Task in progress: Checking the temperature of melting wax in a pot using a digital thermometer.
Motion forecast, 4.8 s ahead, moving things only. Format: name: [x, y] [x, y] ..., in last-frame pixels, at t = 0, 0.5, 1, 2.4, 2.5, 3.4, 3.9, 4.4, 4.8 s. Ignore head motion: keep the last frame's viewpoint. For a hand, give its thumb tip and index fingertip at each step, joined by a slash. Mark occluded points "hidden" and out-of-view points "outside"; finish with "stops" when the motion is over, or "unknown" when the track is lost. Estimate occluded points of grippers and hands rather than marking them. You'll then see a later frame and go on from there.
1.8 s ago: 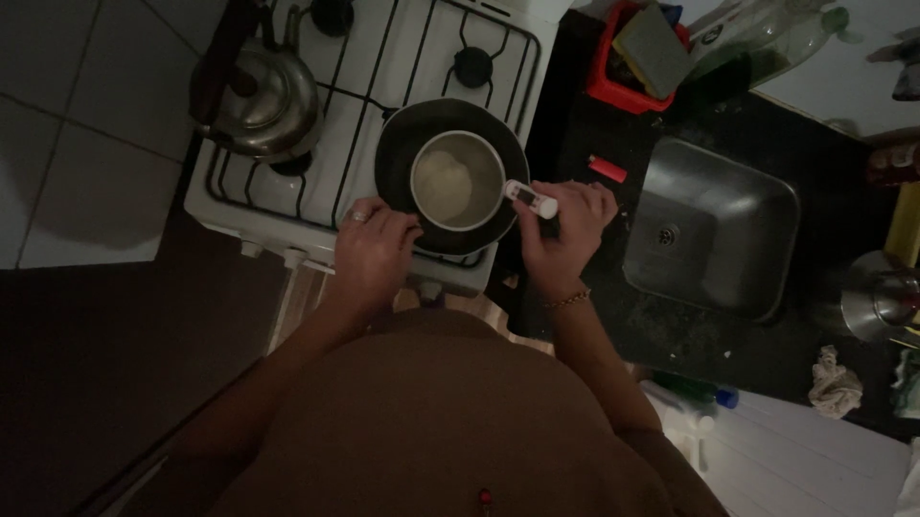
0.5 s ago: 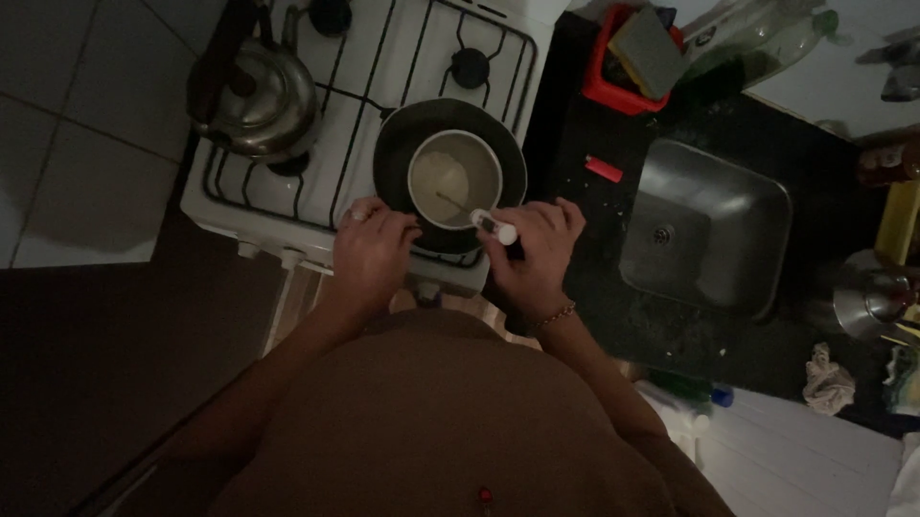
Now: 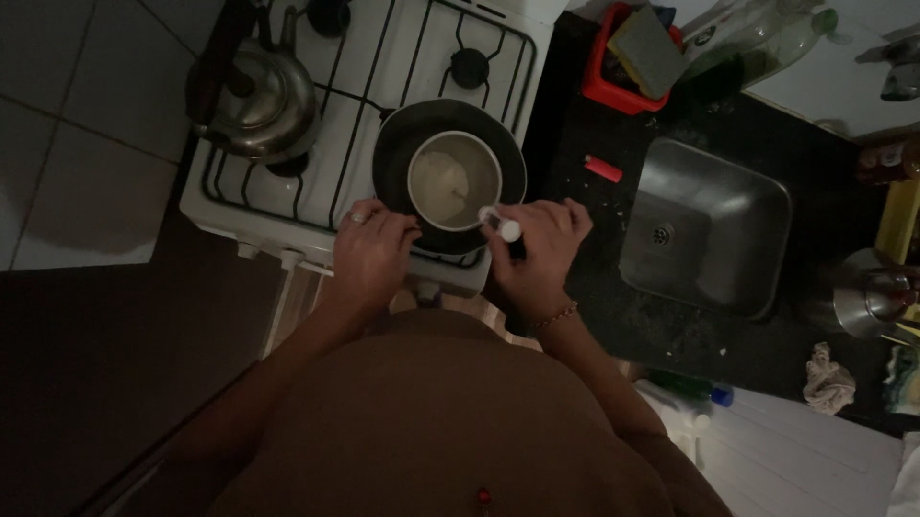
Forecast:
white digital probe thermometer: [499, 224] [492, 185] [506, 172] [514, 192] [508, 202] [503, 223] [513, 220] [525, 210] [507, 225]
small metal pot of wax: [454, 181] [456, 182] [453, 180] [459, 184] [459, 184] [462, 196] stops
right hand: [489, 225]/[499, 211] [482, 189]/[493, 170] [495, 177]/[505, 163] [504, 197]/[516, 183] [497, 205]/[510, 191] [491, 225]/[504, 212] [500, 222]/[515, 210] [511, 214]/[528, 201] [495, 229]/[509, 217]

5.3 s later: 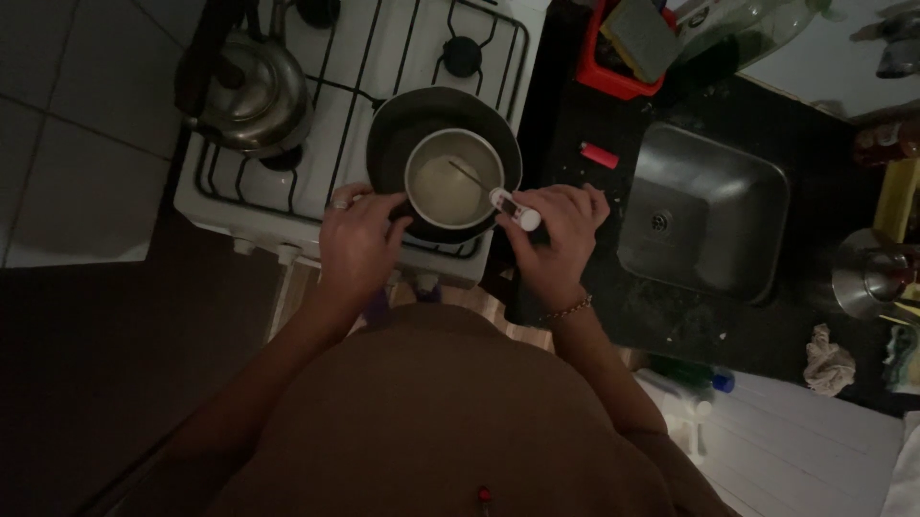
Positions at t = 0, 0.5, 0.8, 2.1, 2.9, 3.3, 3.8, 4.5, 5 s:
white digital probe thermometer: [513, 208] [489, 219] [481, 223] [380, 256] [420, 243] [423, 236] [415, 229] [419, 225] [427, 225]
crumpled whitish rag: [827, 362] [827, 362] [827, 362] [823, 367] [512, 237] [507, 212] [502, 218] [532, 251] [637, 303]
small metal pot of wax: [453, 178] [471, 186] stops
wide dark pan: [444, 164] [444, 164] [444, 164] [444, 164] [444, 164] [444, 164] [435, 169] [422, 177] [422, 177]
left hand: [406, 219]/[400, 196] [462, 219]/[479, 172] [466, 221]/[478, 175] [362, 230]/[375, 183] [408, 241]/[422, 203] [409, 232]/[420, 195] [411, 232]/[416, 183] [419, 227]/[421, 185] [420, 229]/[423, 181]
right hand: [497, 212]/[516, 197] [471, 217]/[485, 197] [488, 231]/[514, 195] [823, 361]/[835, 379] [515, 247]/[524, 223] [492, 215]/[522, 198] [492, 217]/[512, 208] [523, 249]/[551, 241] [611, 304]/[657, 300]

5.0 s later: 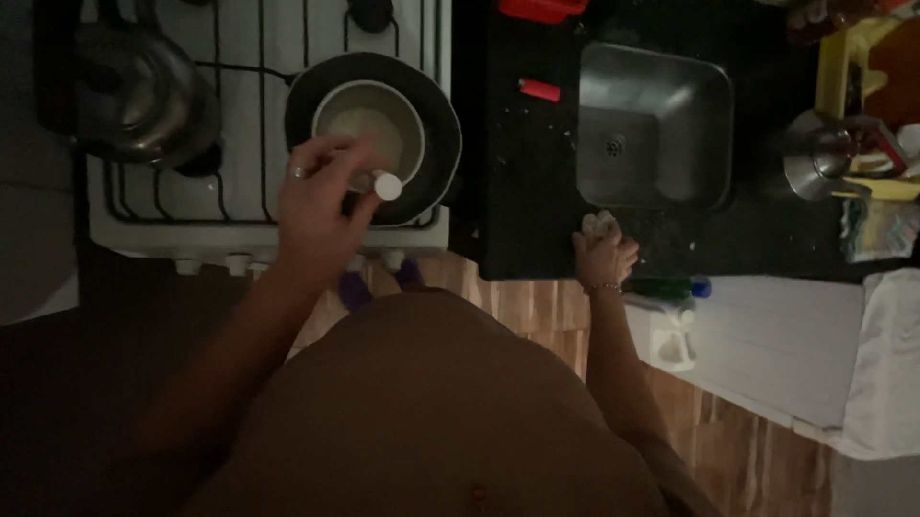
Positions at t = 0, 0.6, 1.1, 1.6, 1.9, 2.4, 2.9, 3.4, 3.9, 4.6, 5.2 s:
white digital probe thermometer: [382, 184] [397, 201] [412, 185] [377, 175] [363, 175] [362, 175] [381, 176] [403, 172] [401, 170] [397, 168] [389, 190]
crumpled whitish rag: [601, 227] [574, 264] stops
small metal pot of wax: [368, 135] [368, 135] [368, 135] [368, 135] [368, 135] [273, 160] [300, 159] [325, 162] [322, 163] [329, 165] [332, 163]
left hand: [377, 190]/[368, 137] [382, 204]/[342, 136] [309, 229]/[288, 235] [346, 247]/[312, 250] [341, 245]/[311, 245] [315, 238]/[297, 240] [304, 242]/[283, 233] [300, 235]/[287, 223] [309, 239]/[298, 226] stops
right hand: [578, 234]/[619, 220] [373, 210]/[384, 167] [400, 195]/[410, 168] [364, 188]/[372, 156] [351, 191]/[356, 159] [350, 190]/[354, 160] [369, 186]/[378, 163] [392, 177]/[404, 156] [389, 177]/[401, 157] [385, 175]/[398, 154] [381, 201]/[387, 178]

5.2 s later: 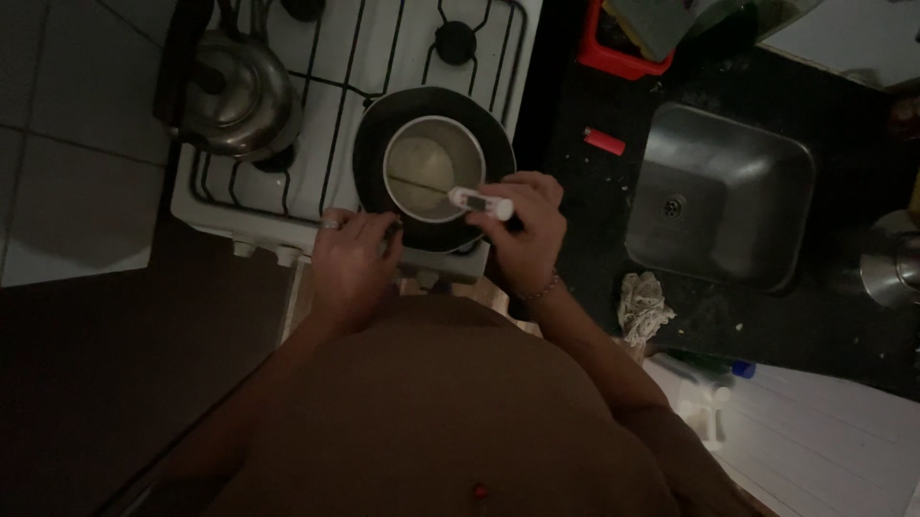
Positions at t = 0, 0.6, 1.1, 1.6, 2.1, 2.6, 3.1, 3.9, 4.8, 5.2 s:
white digital probe thermometer: [480, 203] [487, 203] [482, 198] [498, 210] [504, 201] [520, 194] [509, 207] [513, 196] [491, 210] [511, 204]
small metal pot of wax: [434, 169] [438, 174] [440, 175] [441, 173] [447, 176] [451, 183] [439, 174] stops
right hand: [470, 211]/[482, 191] [475, 212]/[489, 190] [471, 210]/[485, 188] [483, 225]/[501, 196] [492, 211]/[508, 190] [507, 201]/[524, 183] [493, 213]/[510, 192] [501, 200]/[518, 182] [477, 218]/[492, 197] [498, 210]/[511, 192]

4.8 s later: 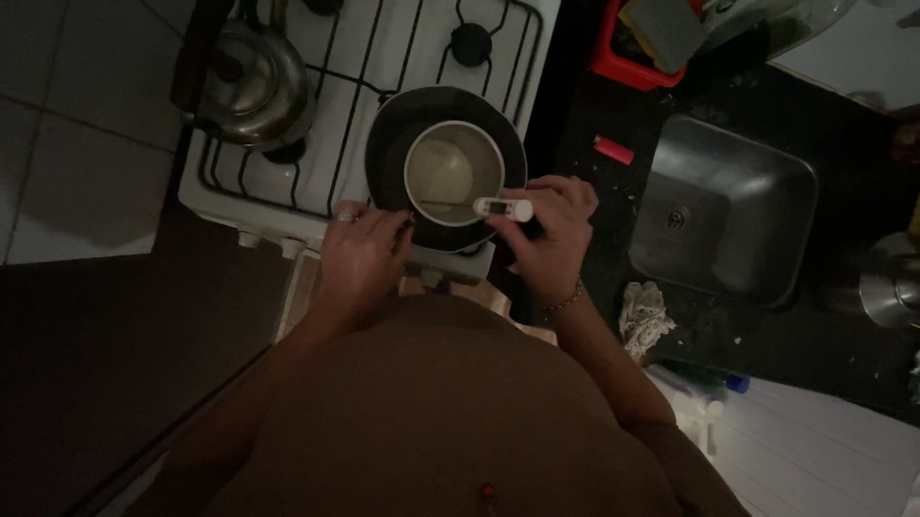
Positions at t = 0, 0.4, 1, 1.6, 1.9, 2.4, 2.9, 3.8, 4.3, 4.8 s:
white digital probe thermometer: [502, 208] [522, 203] [518, 200] [528, 189] [509, 197] [509, 209] [522, 202] [517, 200] [538, 212] [544, 227]
right hand: [487, 215]/[504, 194] [508, 208]/[523, 191] [504, 204]/[520, 188] [510, 195]/[531, 177] [492, 202]/[511, 184] [491, 214]/[509, 193] [508, 205]/[528, 192] [506, 202]/[522, 188] [524, 214]/[545, 203] [527, 230]/[550, 216]

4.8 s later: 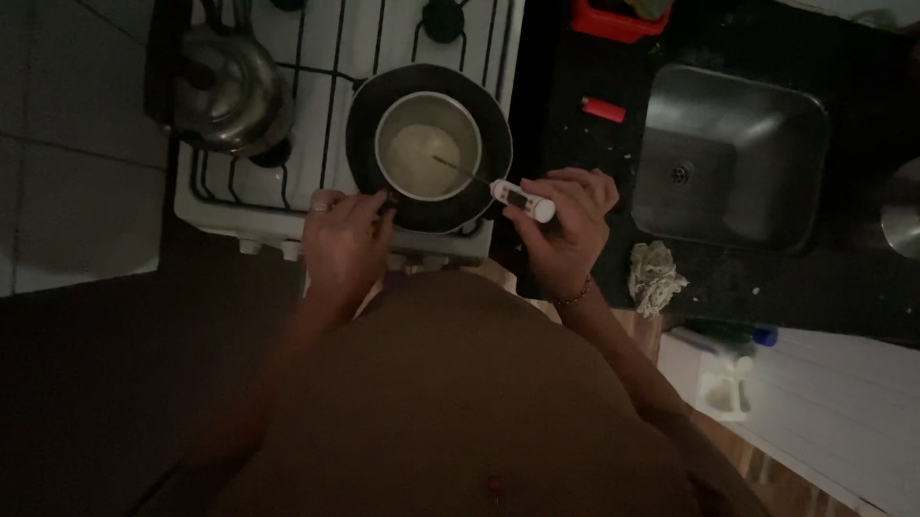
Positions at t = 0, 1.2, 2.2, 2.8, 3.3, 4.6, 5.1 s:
white digital probe thermometer: [522, 200] [530, 199] [529, 194] [526, 194] [544, 196] [515, 191] [514, 190]
small metal pot of wax: [428, 146] [435, 156] [436, 164] [432, 156] [408, 147] stops
left hand: [388, 209]/[381, 193] [393, 216]/[387, 197] [390, 217]/[374, 173] [381, 223]/[366, 193] [368, 221]/[364, 222] [380, 215]/[366, 202] [371, 208]/[353, 182]
right hand: [505, 205]/[526, 188] [518, 200]/[535, 186] [515, 195]/[534, 179] [516, 196]/[532, 180] [542, 195]/[551, 183] [511, 195]/[521, 181] [507, 195]/[520, 179]

